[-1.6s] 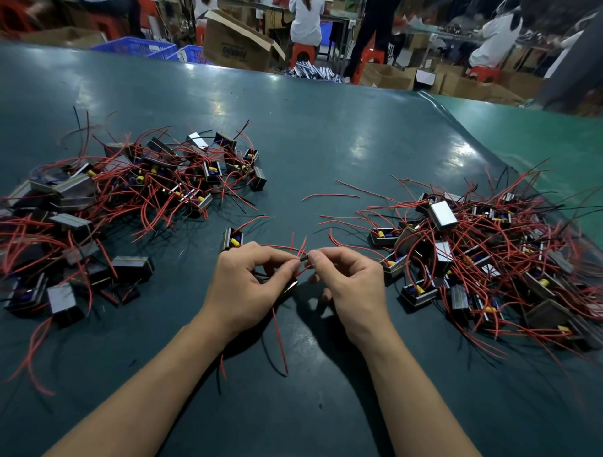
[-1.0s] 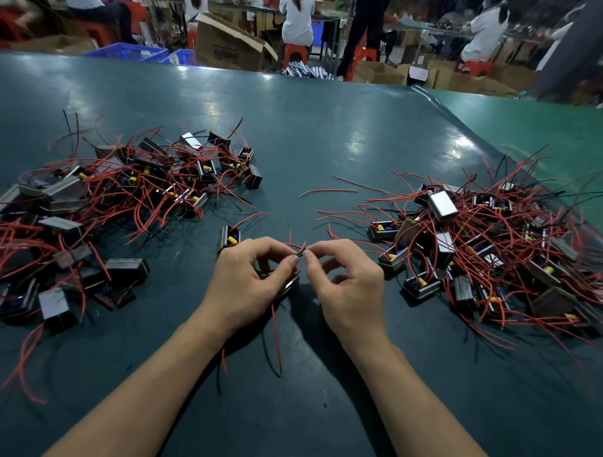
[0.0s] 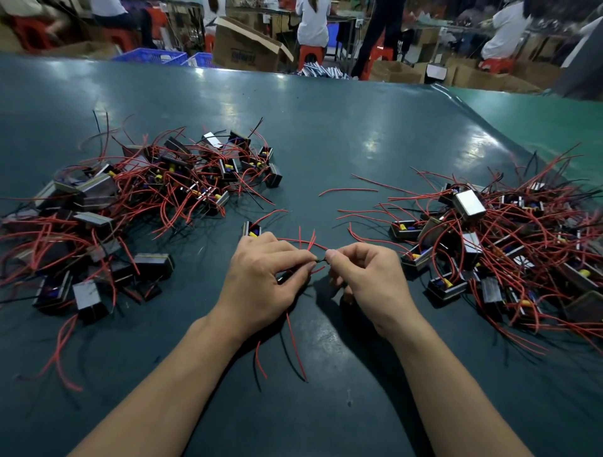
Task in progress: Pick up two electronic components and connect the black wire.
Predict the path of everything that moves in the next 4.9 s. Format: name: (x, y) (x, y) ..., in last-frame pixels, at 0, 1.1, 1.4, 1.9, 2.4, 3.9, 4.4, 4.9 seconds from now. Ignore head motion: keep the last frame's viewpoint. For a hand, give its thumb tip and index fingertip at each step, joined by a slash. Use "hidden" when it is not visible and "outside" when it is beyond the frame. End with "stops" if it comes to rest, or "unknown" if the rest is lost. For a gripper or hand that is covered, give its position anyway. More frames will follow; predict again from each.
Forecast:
black component with red and black wires: (285, 276) hidden hidden hidden hidden (305, 286) stops
left hand: (312, 264)/(315, 262) (313, 258)/(312, 259) (307, 259)/(309, 258) (311, 256)/(313, 255) (304, 252)/(304, 251) (288, 233)/(291, 229) (312, 255)/(317, 253) (308, 251)/(309, 250)
right hand: (327, 250)/(329, 268) (319, 245)/(330, 259) (322, 255)/(319, 244) (329, 254)/(329, 272) (322, 258)/(318, 252) (329, 239)/(327, 250) stops

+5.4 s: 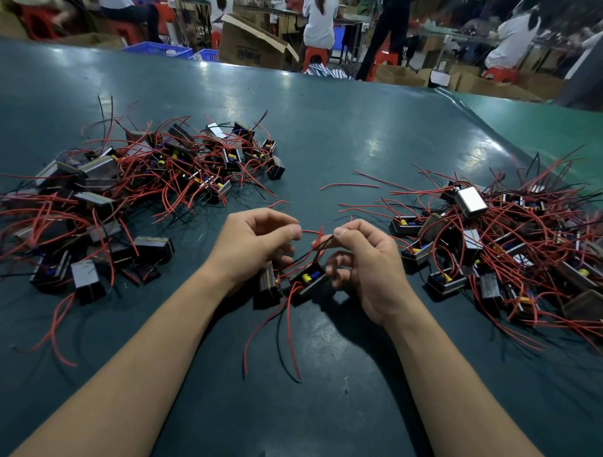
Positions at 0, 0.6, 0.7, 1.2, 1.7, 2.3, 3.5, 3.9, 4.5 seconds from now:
black component with red and black wires: (310, 281) (312, 287) (314, 286) (320, 282) (323, 270) (325, 277) (320, 284) (320, 283) (323, 278)
black and silver component with wires: (269, 282) (271, 292) (270, 289) (277, 276) (287, 266) (280, 294) (277, 284) (278, 284) (286, 282)
black component with yellow part and wires: (251, 214) (251, 214) (251, 214) (251, 214) (251, 214) (251, 214) (262, 236) (246, 226) (248, 222)
left hand: (297, 228)/(298, 231) (297, 245)/(294, 232) (289, 233)/(280, 219) (312, 310)/(293, 270) (313, 302)/(296, 258) (317, 272)/(298, 255) (281, 228)/(287, 217) (258, 211)/(257, 188) (303, 251)/(310, 253)
right hand: (333, 231)/(340, 239) (331, 237)/(341, 245) (335, 239)/(342, 246) (344, 239)/(352, 244) (355, 234)/(359, 242) (350, 241)/(354, 251) (346, 244)/(352, 253) (344, 238)/(350, 248) (349, 230)/(352, 239)

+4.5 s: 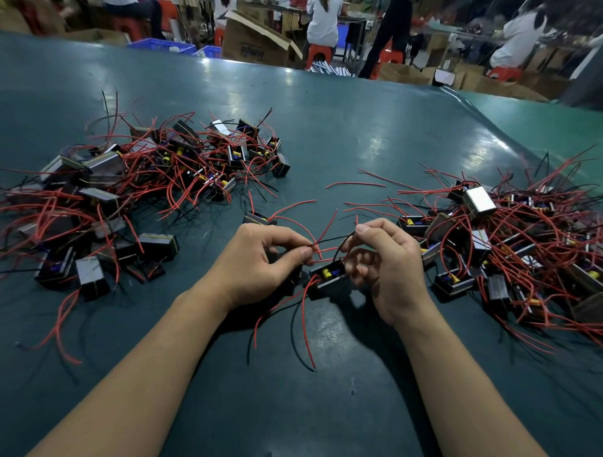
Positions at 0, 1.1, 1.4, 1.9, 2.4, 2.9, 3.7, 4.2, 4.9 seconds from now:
black component with red and black wires: (329, 276) (326, 266) (321, 264) (303, 250) (297, 251) (297, 250) (294, 252) (296, 249) (296, 253)
black and silver component with wires: (291, 280) (289, 261) hidden hidden hidden hidden hidden hidden hidden
left hand: (308, 249)/(316, 251) (293, 221)/(294, 218) (321, 238)/(325, 231) (318, 238)/(324, 229) (315, 236)/(321, 228) (313, 239)/(324, 227) (317, 239)/(326, 234) stops
right hand: (356, 228)/(359, 237) (357, 225)/(356, 221) (345, 229)/(356, 226) (341, 231)/(348, 232) (351, 226)/(353, 228) (340, 231)/(340, 224) (331, 240)/(332, 226) (335, 239)/(335, 237) (335, 239)/(331, 229)

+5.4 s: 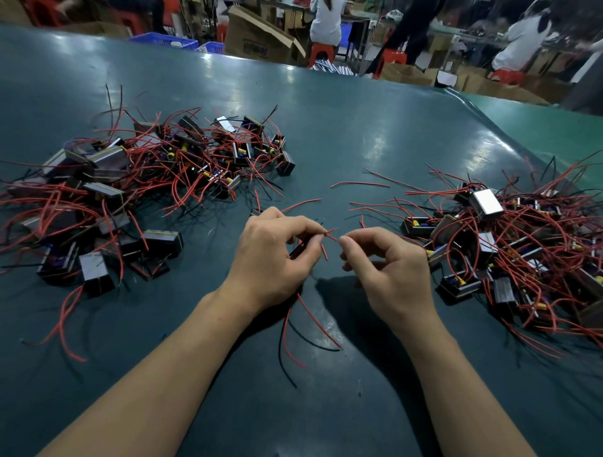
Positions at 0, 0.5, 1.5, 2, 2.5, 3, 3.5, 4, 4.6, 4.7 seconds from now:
black component with red and black wires: (299, 250) (303, 257) hidden hidden hidden hidden (321, 264) (412, 200) (490, 205) (490, 205)
black and silver component with wires: hidden hidden hidden hidden hidden hidden (282, 278) (398, 191) (468, 205) (468, 205)
left hand: (322, 236)/(328, 233) (326, 249)/(335, 242) (322, 249)/(331, 245) (330, 244)/(335, 240) (320, 242)/(328, 238) (340, 245)/(347, 230) (227, 182)/(256, 178) (235, 181)/(244, 191) (275, 215)/(259, 190) (290, 209)/(263, 186)
right hand: (342, 239)/(342, 244) (346, 236)/(341, 253) (343, 245)/(344, 249) (351, 235)/(353, 257) (343, 245)/(337, 254) (364, 228)/(357, 245) (297, 258)/(324, 215) (388, 193)/(404, 183) (307, 219)/(318, 201) (296, 227)/(307, 196)

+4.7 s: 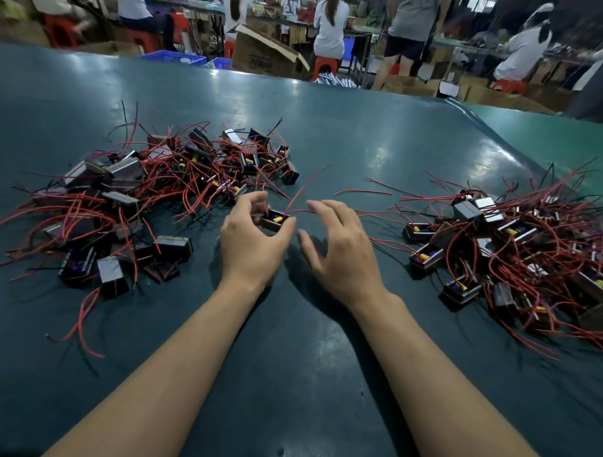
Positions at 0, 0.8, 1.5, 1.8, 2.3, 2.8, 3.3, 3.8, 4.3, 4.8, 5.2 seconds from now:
black component with yellow part and wires: (273, 221) (319, 232) (332, 242) (340, 242) (339, 242) (334, 268) (319, 268) (299, 302) (327, 366) (306, 306) (303, 298)
black component with red and black wires: hidden hidden hidden hidden hidden (278, 226) (261, 222) (261, 222) (261, 222) (293, 213) (296, 218)
black and grey box component: (173, 248) (220, 245) (285, 242) (257, 244) (182, 251) stops
left hand: (294, 216)/(269, 194) (217, 233)/(212, 207) (293, 234)/(288, 216) (218, 224)/(219, 207) (273, 210)/(246, 177) (279, 249)/(277, 239) (249, 228)/(237, 222) (238, 230)/(237, 232) (260, 239)/(253, 240) (265, 245)/(244, 193) (278, 252)/(274, 246)
right hand: (300, 232)/(310, 203) (302, 236)/(315, 221) (314, 238)/(327, 227) (321, 235)/(332, 223) (321, 238)/(329, 233) (348, 230)/(356, 202) (370, 229)/(368, 194) (339, 223)/(344, 265) (303, 282)/(309, 289) (337, 229)/(338, 245) (330, 259)/(321, 245)

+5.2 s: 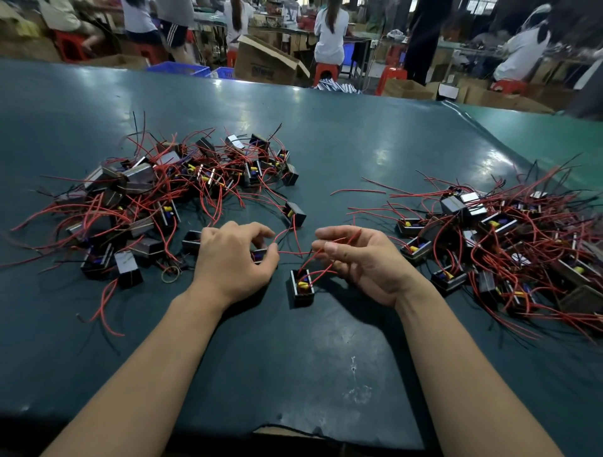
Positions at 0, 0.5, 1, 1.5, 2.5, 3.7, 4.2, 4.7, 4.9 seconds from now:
black component with yellow part and wires: (301, 286) (322, 300) (320, 300) (312, 308) (314, 297) (316, 295) (313, 269) (322, 256) (326, 274)
black component with yellow part and wires: (258, 254) (239, 238) (238, 227) hidden hidden (288, 285) (270, 276) (285, 278) (288, 280)
black component with red and black wires: (294, 214) (282, 212) (270, 221) (290, 243) (267, 211) stops
left hand: (278, 245)/(274, 240) (247, 223)/(246, 226) (264, 208)/(249, 194) (278, 214)/(280, 223) (287, 236)/(278, 232) (297, 237)/(298, 232) (269, 223)/(256, 248) (291, 265)/(283, 256) (297, 277)/(310, 266)
right hand: (324, 250)/(317, 238) (332, 234)/(324, 230) (334, 230)/(324, 231) (321, 246)/(317, 247) (328, 237)/(329, 236) (335, 240)/(329, 243) (356, 225)/(347, 227) (370, 214)/(358, 222) (371, 220)/(357, 229)

